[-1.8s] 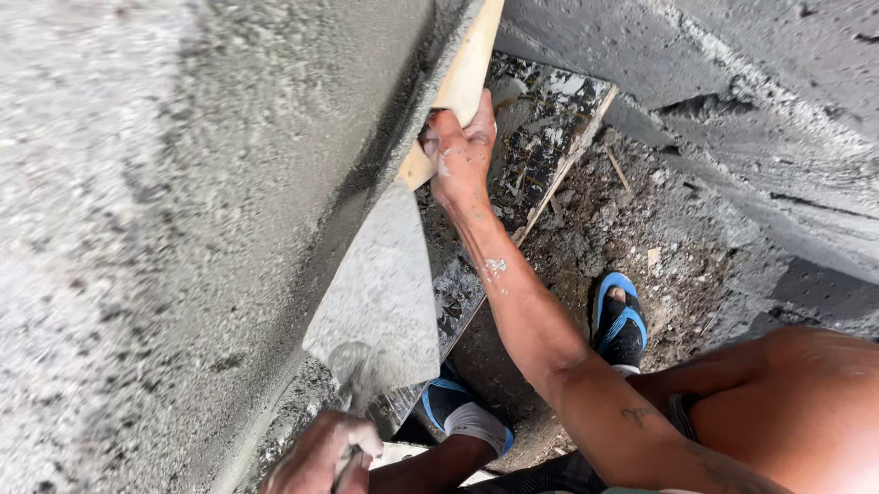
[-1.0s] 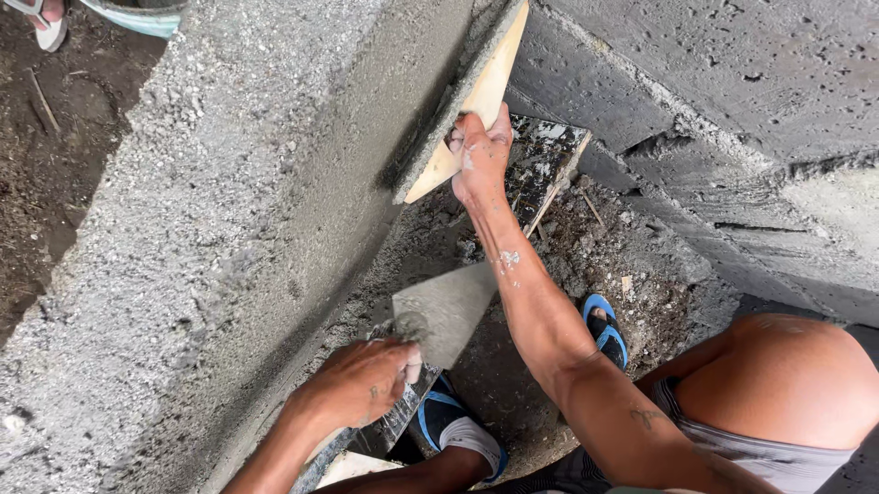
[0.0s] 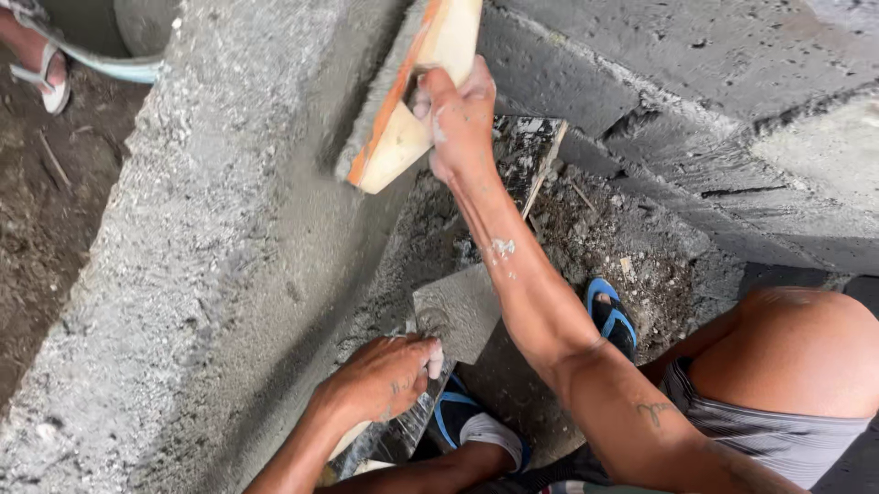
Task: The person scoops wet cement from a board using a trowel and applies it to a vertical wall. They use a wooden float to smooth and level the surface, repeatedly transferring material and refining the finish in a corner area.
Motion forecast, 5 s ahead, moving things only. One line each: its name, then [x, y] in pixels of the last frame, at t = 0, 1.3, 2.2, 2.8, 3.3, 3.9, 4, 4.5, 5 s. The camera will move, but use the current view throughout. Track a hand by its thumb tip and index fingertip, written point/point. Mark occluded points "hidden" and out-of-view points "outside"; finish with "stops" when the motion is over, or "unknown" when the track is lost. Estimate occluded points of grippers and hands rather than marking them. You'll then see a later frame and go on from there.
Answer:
pointed steel trowel with wooden handle: [446, 316] [443, 327] [434, 328] [412, 350] [415, 342] [422, 328] [421, 325] [429, 337] [419, 331]
orange plastering float with wooden handle: [412, 80] [330, 71] [446, 166] [446, 163] [426, 137] [394, 93] [380, 91] [297, 128] [396, 107]
left hand: [416, 381]/[430, 372] [414, 374]/[423, 369] [397, 382]/[416, 358] [382, 412]/[394, 406] [382, 407]/[393, 403] [389, 384]/[404, 379] [386, 383]/[401, 377] [396, 373]/[408, 366] [398, 393]/[407, 382]
right hand: [428, 71]/[434, 60] [370, 51]/[395, 33] [464, 227]/[468, 159] [435, 169]/[444, 152] [420, 159]/[431, 134] [409, 123]/[425, 80] [404, 118]/[421, 65] [374, 194]/[402, 115] [414, 119]/[434, 57]

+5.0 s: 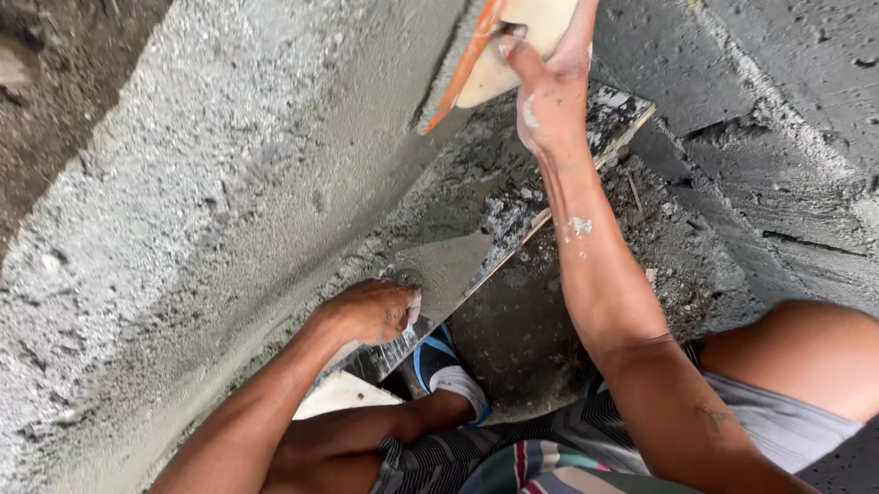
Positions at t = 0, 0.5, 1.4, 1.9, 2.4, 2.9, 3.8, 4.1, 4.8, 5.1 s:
pointed steel trowel with wooden handle: [431, 276] [414, 308] [420, 339] [417, 328] [420, 331] [412, 350] [416, 356] [419, 348] [426, 330] [432, 324]
orange plastering float with wooden handle: [488, 34] [460, 156] [468, 113] [393, 125] [506, 117] [500, 110] [495, 102] [490, 98] [469, 72] [458, 57]
left hand: [393, 326]/[405, 319] [391, 371]/[399, 359] [401, 408]/[406, 398] [396, 405]/[407, 389] [401, 400]/[406, 391] [387, 416]/[398, 388] [391, 426]/[399, 416] [392, 417]/[398, 408] [403, 392]/[401, 400] [403, 398]/[412, 392]
right hand: [502, 54]/outside [435, 227]/[461, 177] [467, 123]/[492, 72] [416, 191]/[439, 142] [495, 129]/[497, 112] [482, 113]/[487, 106] [486, 111]/[498, 83] [487, 109]/[501, 79] [478, 91]/[499, 55] [474, 77]/[499, 26]

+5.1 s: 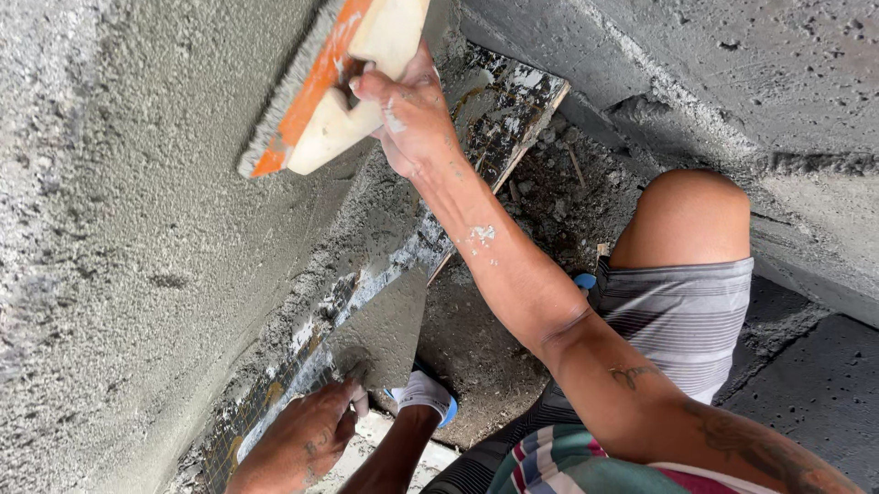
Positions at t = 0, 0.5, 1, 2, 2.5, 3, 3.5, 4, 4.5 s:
pointed steel trowel with wooden handle: [372, 343] [374, 333] [393, 335] [359, 428] [368, 427] [375, 427] [326, 479] outside [337, 484]
orange plastering float with wooden handle: [336, 69] [286, 72] [103, 268] [343, 126] [240, 215] outside [246, 400] outside [323, 432]
left hand: [348, 423]/[358, 414] [349, 420]/[367, 397] [374, 408]/[378, 389] [370, 481]/[382, 473] [391, 467]/[395, 459] [406, 466]/[398, 457] [378, 457]/[371, 463] outside/[312, 484] [354, 472]/[351, 464]
right hand: [357, 88]/[376, 25] [314, 64]/outside [156, 267]/[153, 146] [331, 166]/[342, 87] [247, 241]/[269, 148] [140, 482]/[113, 431] [281, 413]/[247, 390] outside/[314, 491] [362, 435]/[343, 422]

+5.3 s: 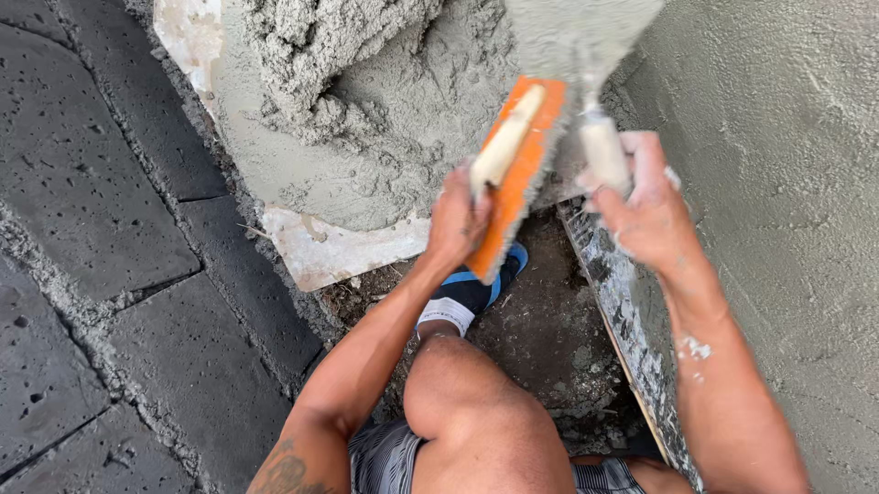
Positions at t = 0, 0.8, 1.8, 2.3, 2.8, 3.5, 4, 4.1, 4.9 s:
pointed steel trowel with wooden handle: [584, 34] [530, 112] [806, 392] outside outside outside [737, 448] [742, 449] [691, 436]
orange plastering float with wooden handle: [511, 172] [427, 169] [688, 98] outside outside [853, 134] outside outside outside
left hand: [480, 191]/[470, 162] [418, 186]/[445, 181] [677, 137]/[680, 130] outside outside [809, 170]/[781, 98] outside outside [860, 341]/outside
right hand: [598, 181]/[608, 146] [563, 210]/[567, 178] [646, 452]/[680, 440] outside outside outside [627, 487]/[638, 470] [632, 487]/[639, 469] [604, 471]/[607, 457]

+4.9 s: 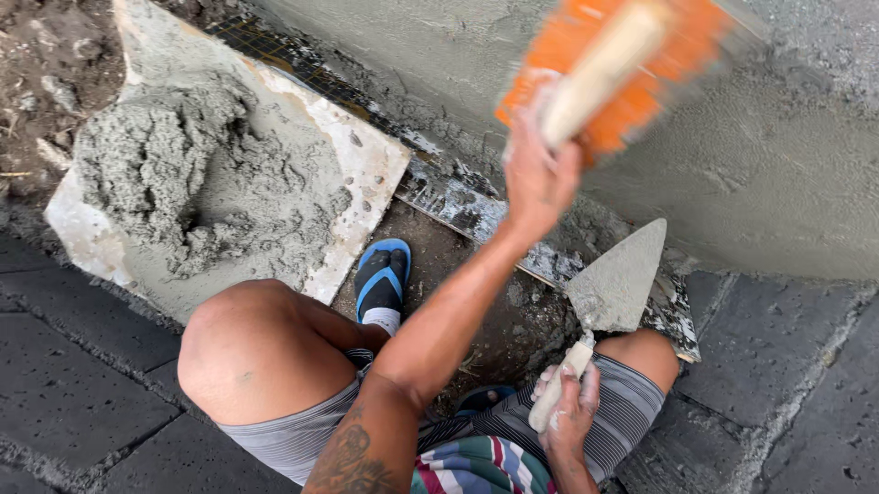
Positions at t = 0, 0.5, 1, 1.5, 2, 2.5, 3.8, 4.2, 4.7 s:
pointed steel trowel with wooden handle: [611, 292] [589, 269] [586, 274] [590, 293] [585, 253] [456, 193] [365, 237] [277, 173] [295, 195]
orange plastering float with wooden handle: [611, 71] [475, 17] [596, 52] outside [727, 95] [231, 217] [403, 190] [319, 165] [171, 312]
left hand: [568, 141]/[544, 86] outside [588, 68]/[559, 11] [846, 266]/[860, 205] [695, 116]/[717, 23] [245, 234]/[209, 221] [372, 177]/[400, 154] [269, 171]/[281, 142] [163, 323]/[163, 315]
right hand: [567, 366]/[568, 354] [557, 343]/[556, 336] [545, 350]/[545, 343] [537, 367]/[539, 362] [530, 317]/[543, 314] [473, 268]/[477, 267] [378, 235]/[382, 223] [345, 248]/[356, 234] [343, 246]/[366, 242]

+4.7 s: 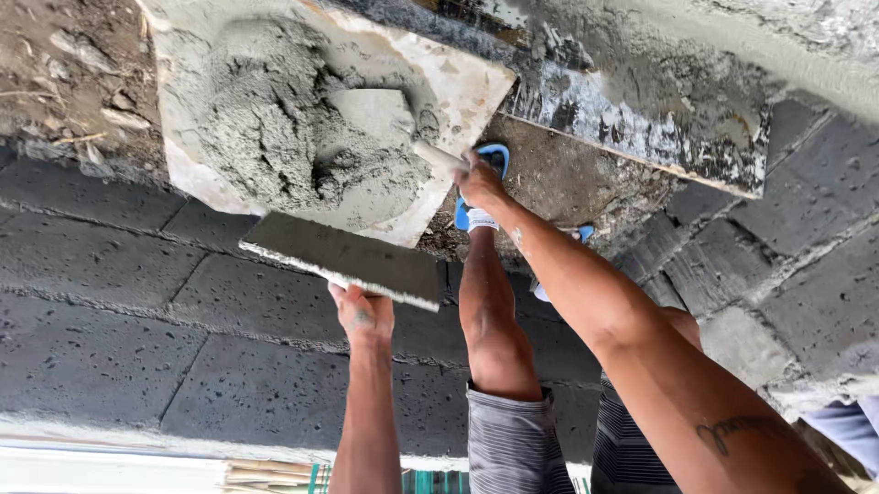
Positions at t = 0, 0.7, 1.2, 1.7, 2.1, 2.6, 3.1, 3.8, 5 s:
pointed steel trowel with wooden handle: [382, 118] [386, 105] [386, 105] [386, 105] [386, 105] [386, 105] [386, 105] [386, 105] [339, 145]
orange plastering float with wooden handle: [343, 261] [450, 212] [617, 233] [661, 191] [604, 188] [538, 100] [420, 19] outside [314, 58]
white board with wet cement: [309, 117] [309, 117] [309, 117] [309, 117] [309, 117] [309, 117] [309, 117] [326, 159] [314, 133]
left hand: [349, 274]/[336, 261] [456, 248]/[438, 214] [606, 256]/[578, 240] [663, 230]/[660, 201] [497, 228]/[501, 224] [445, 302]/[445, 296] [384, 259]/[383, 258] [293, 228]/[294, 221] [269, 231]/[268, 234]
right hand: [447, 165]/[459, 147] [600, 213]/[586, 209] [649, 323]/[679, 306] [612, 238]/[628, 229] [605, 250]/[609, 231] [565, 153]/[576, 113] outside outside [306, 26]/[305, 38]

